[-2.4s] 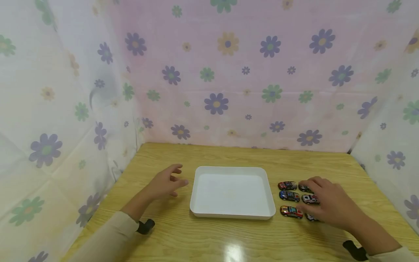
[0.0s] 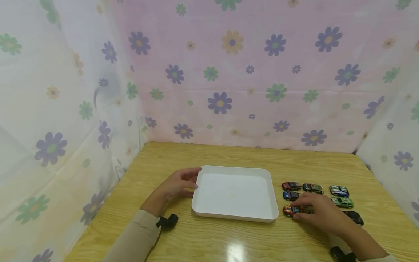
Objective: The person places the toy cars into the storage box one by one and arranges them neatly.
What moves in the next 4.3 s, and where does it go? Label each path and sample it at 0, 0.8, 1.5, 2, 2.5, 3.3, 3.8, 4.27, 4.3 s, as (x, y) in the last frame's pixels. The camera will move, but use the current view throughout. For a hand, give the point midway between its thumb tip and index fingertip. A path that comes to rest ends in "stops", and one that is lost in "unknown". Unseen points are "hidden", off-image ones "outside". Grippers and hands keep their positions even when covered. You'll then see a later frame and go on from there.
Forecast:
orange toy car: (293, 211) (291, 205) (282, 196) (271, 193) (260, 189) (236, 180) (227, 177) (219, 177) (219, 177)
right hand: (286, 211) (284, 205) (276, 198) (265, 195) (254, 193) (230, 182) (221, 178) (214, 178) (213, 178)

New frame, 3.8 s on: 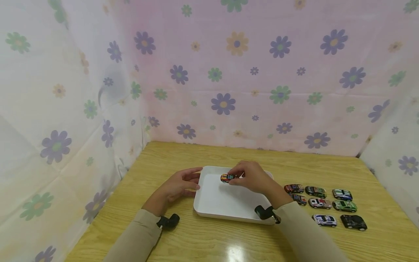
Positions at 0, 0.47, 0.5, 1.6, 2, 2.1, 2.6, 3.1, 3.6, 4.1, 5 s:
orange toy car: (230, 178) (222, 178) (222, 178) (216, 180) stops
right hand: (223, 179) (216, 179) (216, 179) (211, 180) (211, 181) (211, 181) (211, 181) (210, 178) (210, 177) (217, 169) (264, 176)

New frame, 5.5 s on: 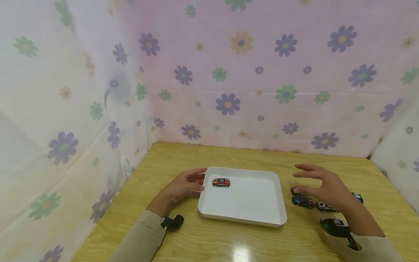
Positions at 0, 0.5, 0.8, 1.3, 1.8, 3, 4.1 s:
right hand: (289, 183) (301, 191) (301, 196) (298, 200) (299, 202) (301, 201) (301, 197)

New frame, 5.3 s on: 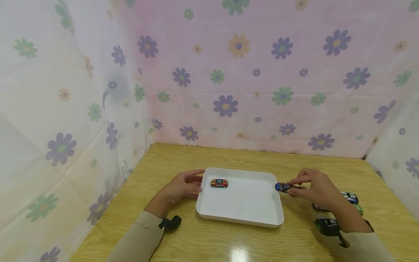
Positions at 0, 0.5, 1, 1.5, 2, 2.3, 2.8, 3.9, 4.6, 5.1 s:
blue toy car: (285, 188) (275, 185) (263, 183) (251, 181) (240, 182) (232, 183) (224, 185) (217, 193) stops
right hand: (283, 189) (273, 187) (261, 185) (248, 183) (237, 183) (230, 183) (222, 186) (215, 193) stops

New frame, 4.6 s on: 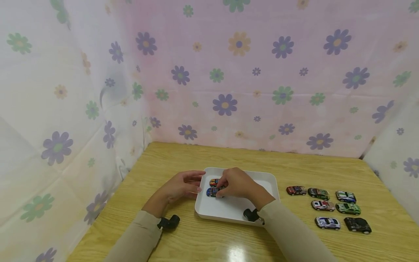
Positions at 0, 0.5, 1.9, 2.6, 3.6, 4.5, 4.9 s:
right hand: (212, 193) (213, 191) (264, 178) (289, 177) (295, 184) (292, 190) (292, 191)

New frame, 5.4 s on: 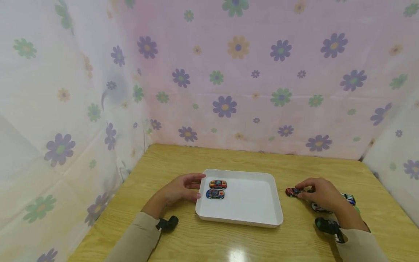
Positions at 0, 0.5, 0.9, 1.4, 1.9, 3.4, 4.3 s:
red and black toy car: (295, 192) (295, 188) (293, 183) (291, 180) (280, 177) (244, 182) (226, 191)
right hand: (291, 191) (291, 188) (290, 184) (287, 180) (277, 177) (240, 185) (222, 194)

